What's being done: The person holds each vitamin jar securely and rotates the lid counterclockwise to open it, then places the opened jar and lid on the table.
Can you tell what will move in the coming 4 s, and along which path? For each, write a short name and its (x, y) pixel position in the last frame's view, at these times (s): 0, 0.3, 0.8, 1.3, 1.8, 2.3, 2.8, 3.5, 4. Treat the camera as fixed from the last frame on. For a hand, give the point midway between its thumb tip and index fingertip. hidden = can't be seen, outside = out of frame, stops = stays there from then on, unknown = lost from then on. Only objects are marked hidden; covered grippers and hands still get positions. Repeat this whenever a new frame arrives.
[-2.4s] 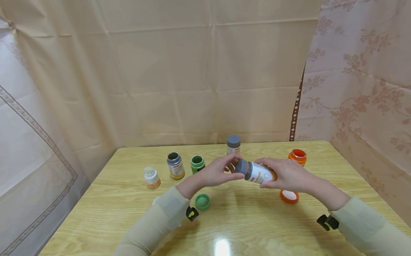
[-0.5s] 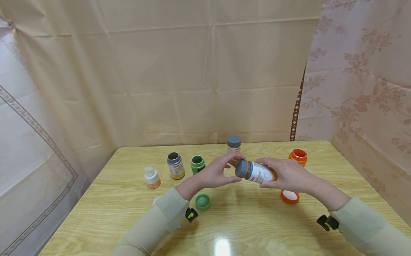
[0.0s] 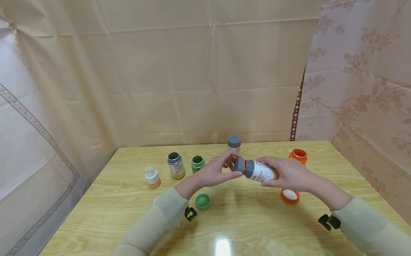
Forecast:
white-labelled vitamin jar: (262, 171) (262, 172) (263, 166) (261, 159) (261, 158) (262, 157) stops
grey lid with orange inner rim: (240, 166) (236, 167) (232, 173) (232, 179) (241, 179) (251, 184) (258, 186) stops
left hand: (242, 166) (239, 167) (235, 173) (235, 179) (244, 179) (253, 185) (259, 187) stops
right hand: (260, 173) (263, 174) (264, 168) (263, 162) (261, 159) stops

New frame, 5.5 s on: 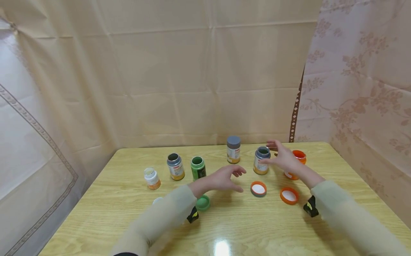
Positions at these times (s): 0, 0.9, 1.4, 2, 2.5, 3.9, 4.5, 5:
white-labelled vitamin jar: (234, 153) (234, 153) (234, 153) (234, 153) (233, 153) (230, 145) (239, 149) (243, 159)
grey lid with orange inner rim: (234, 142) (234, 142) (234, 142) (234, 142) (234, 141) (230, 132) (234, 135) (235, 146)
left hand: (245, 181) (222, 174) (209, 173) (193, 175) (189, 177) (193, 165) (212, 148) (234, 146)
right hand: (264, 151) (247, 141) (236, 139) (234, 144) (235, 147) (231, 140) (238, 145) (241, 155)

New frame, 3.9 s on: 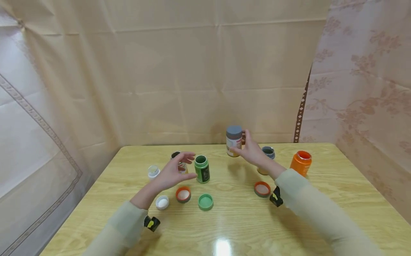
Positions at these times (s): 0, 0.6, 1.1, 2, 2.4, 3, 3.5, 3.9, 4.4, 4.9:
white-labelled vitamin jar: (234, 144) (243, 149) (248, 159) (252, 166) (252, 165) (255, 163) (255, 166) stops
grey lid with orange inner rim: (234, 132) (239, 135) (239, 146) (240, 158) (240, 157) (242, 156) (242, 159) stops
left hand: (197, 164) (216, 148) (238, 145) (243, 160) (243, 159) (244, 155) (242, 160) stops
right hand: (235, 140) (243, 145) (245, 155) (248, 167) (249, 166) (252, 163) (251, 166) stops

